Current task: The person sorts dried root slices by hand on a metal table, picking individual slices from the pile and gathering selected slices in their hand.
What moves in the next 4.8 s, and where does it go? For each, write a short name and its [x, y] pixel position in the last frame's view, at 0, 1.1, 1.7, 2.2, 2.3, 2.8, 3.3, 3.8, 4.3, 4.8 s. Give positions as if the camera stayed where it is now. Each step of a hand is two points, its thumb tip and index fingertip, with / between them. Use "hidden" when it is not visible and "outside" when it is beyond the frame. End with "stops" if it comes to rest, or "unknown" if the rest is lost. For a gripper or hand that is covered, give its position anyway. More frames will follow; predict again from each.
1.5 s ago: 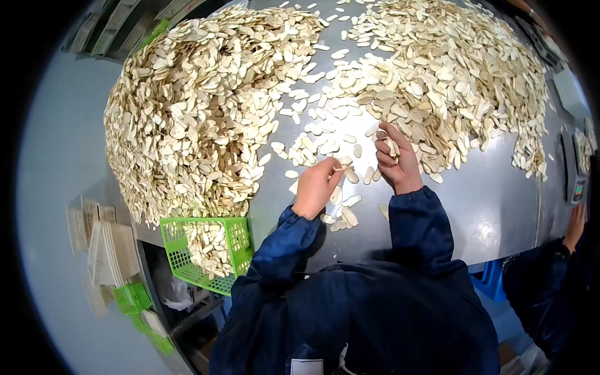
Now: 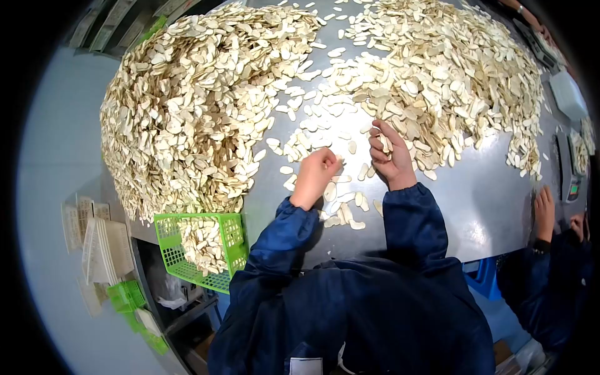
handful of dried root slices: [385, 144] [383, 144] [383, 143] [385, 143] [383, 143] [384, 144] [319, 197] [183, 255] hidden hidden
left hand: [343, 165]/[335, 164] [292, 156]/[296, 155] [304, 160]/[301, 148] [323, 132]/[322, 123] [313, 129]/[315, 120] [312, 115]/[303, 112] [301, 179]/[321, 170] [179, 255]/[178, 230] [246, 206]/[260, 191] [312, 176]/[299, 150]
right hand: [384, 125]/[375, 123] [380, 124]/[372, 122] [381, 125]/[372, 123] [383, 125]/[375, 122] [383, 124]/[374, 123] [382, 124]/[374, 122] [313, 171]/[308, 173] [314, 183]/[310, 186] [364, 169]/[371, 145] [344, 151]/[345, 126]

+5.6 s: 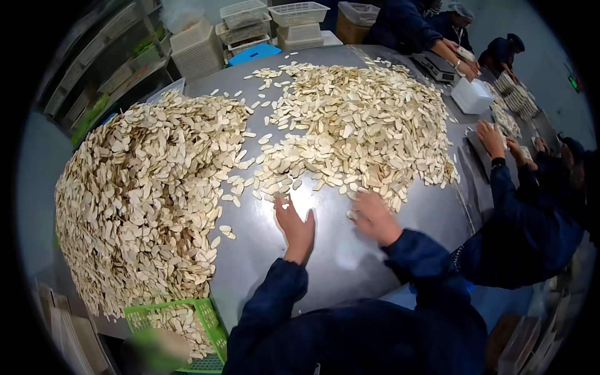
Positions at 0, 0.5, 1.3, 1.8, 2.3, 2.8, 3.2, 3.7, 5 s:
left hand: [309, 212]/[287, 196] [304, 233]/[297, 217] [277, 250]/[273, 236] [276, 248]/[274, 235] [271, 249]/[279, 236] [254, 245]/[264, 228] [255, 243]/[258, 243] [253, 245]/[254, 247] [235, 243]/[242, 255]
right hand: [357, 217]/[355, 204] [368, 189]/[367, 175] [360, 148]/[364, 145] [361, 160]/[364, 154] [354, 164]/[356, 164] [263, 241]/[264, 236] [262, 169]/[262, 161] [374, 145]/[377, 141] [268, 198]/[261, 188]

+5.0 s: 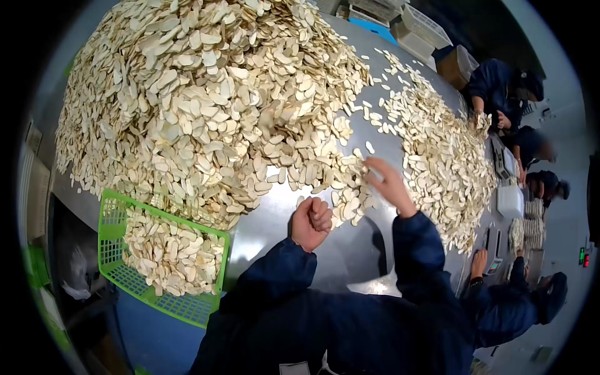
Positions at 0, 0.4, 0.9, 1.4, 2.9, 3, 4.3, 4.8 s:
small bunch of dried root slices: hidden hidden [318, 255] hidden [323, 274] [326, 278] stops
left hand: [311, 196]/[312, 212] [311, 228]/[310, 242] [330, 240]/[329, 251] [285, 295]/[288, 300] [336, 256]/[347, 269] [339, 257]/[350, 273] [342, 272]/[346, 280] [342, 273]/[346, 281]
right hand: [368, 177]/[366, 162] [347, 233]/[343, 217] [316, 204]/[321, 200] [385, 197]/[383, 193] [345, 236]/[349, 233] [352, 247]/[354, 241] [382, 232]/[384, 230] [361, 236]/[363, 231]

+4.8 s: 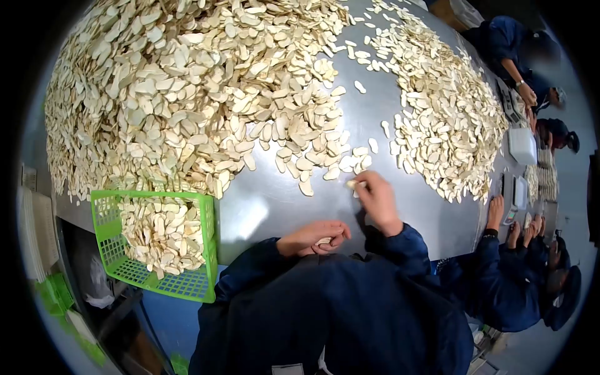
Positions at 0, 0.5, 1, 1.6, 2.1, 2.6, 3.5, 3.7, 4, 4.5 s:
right hand: [360, 185]/[361, 179] [391, 172]/[396, 160] [326, 184]/[322, 172] [294, 163]/[291, 146] [381, 133]/[382, 130] [331, 111]/[320, 93] [355, 152]/[351, 151] [370, 163]/[367, 155] [398, 164]/[395, 151] [342, 127]/[342, 118]

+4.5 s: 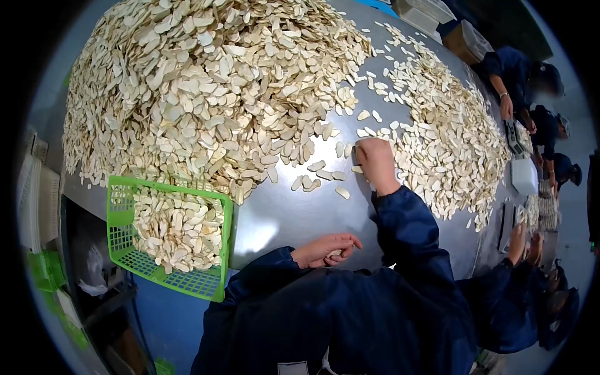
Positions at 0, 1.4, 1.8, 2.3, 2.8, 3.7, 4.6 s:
left hand: [352, 242]/[359, 248] [347, 233]/[356, 245] [342, 231]/[351, 245] [349, 246]/[352, 255] [353, 242]/[356, 252] stops
right hand: [359, 151]/[360, 143] [343, 163]/[349, 163] [331, 194]/[332, 186] [373, 180]/[372, 171] [442, 172]/[450, 161] [470, 173]/[474, 168] [443, 166]/[446, 165]

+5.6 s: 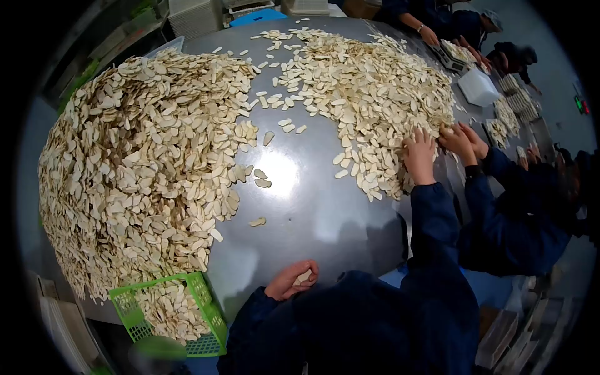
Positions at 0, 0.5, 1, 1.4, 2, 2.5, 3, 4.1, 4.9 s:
right hand: [405, 152]/[403, 143] [372, 208]/[365, 190] [364, 159]/[362, 150] [219, 129]/[226, 117] [295, 165]/[290, 157] [301, 202]/[295, 191] [270, 215]/[266, 207] [281, 220]/[280, 214] [281, 194]/[290, 190]

